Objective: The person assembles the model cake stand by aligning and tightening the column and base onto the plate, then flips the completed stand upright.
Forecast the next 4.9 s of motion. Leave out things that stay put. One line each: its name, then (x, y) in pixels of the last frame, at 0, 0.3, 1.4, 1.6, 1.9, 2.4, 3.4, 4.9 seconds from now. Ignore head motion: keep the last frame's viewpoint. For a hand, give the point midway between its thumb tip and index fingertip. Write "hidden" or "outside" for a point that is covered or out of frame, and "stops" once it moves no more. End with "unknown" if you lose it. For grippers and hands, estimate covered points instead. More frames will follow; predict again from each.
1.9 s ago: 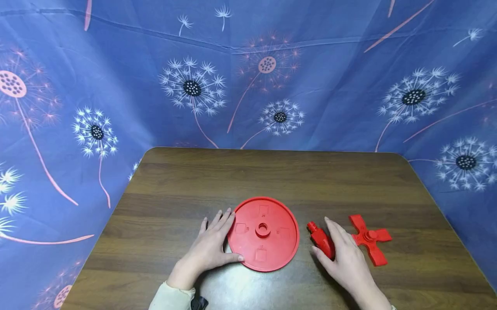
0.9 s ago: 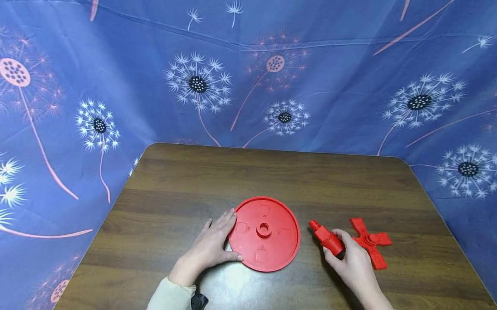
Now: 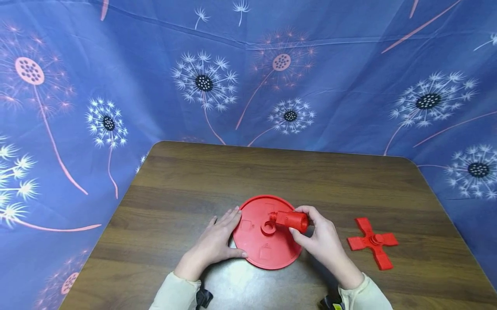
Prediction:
red threaded column: (290, 220) (283, 220) (270, 221) stops
right hand: (300, 223) (288, 221) (272, 222) (271, 224) (273, 223) stops

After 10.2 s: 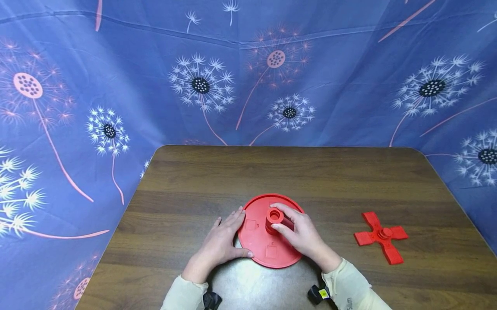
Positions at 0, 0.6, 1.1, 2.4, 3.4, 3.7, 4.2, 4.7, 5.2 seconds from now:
right hand: (275, 218) (276, 218) (276, 218) (362, 220) (402, 248) (401, 253) (400, 256) (406, 252) (407, 243)

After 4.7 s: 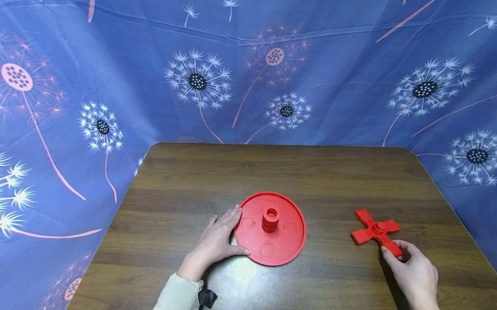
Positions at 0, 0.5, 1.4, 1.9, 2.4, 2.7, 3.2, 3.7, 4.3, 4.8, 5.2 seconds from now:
red cross-shaped base: (377, 231) (378, 225) (354, 213) (331, 208) (315, 209) (306, 208) (298, 209) (284, 209) (272, 205) (271, 209) (271, 209)
right hand: (398, 248) (400, 239) (377, 218) (351, 208) (330, 203) (321, 201) (305, 201) (281, 204) (264, 217) (259, 222) (257, 223)

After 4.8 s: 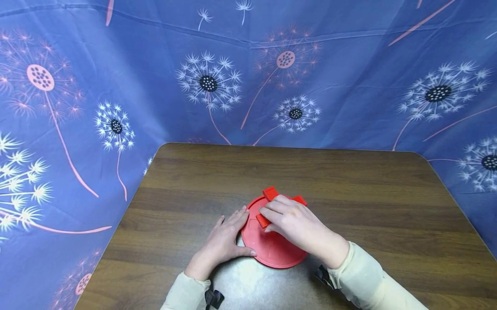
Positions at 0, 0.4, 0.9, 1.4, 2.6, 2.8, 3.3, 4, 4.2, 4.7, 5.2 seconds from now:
right hand: (267, 224) (266, 224) (275, 212) (302, 202) (300, 232) (298, 237) (313, 211) (303, 205) (306, 211) (304, 227) (298, 237)

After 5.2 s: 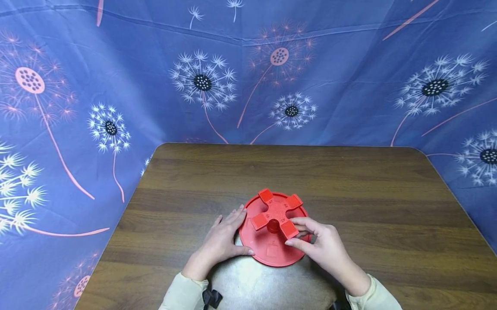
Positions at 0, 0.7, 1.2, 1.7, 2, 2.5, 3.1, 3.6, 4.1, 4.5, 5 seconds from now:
right hand: (294, 235) (306, 204) (304, 210) (298, 232) (289, 238) (295, 233) (306, 207) (305, 218) (290, 238) (287, 240) (311, 213)

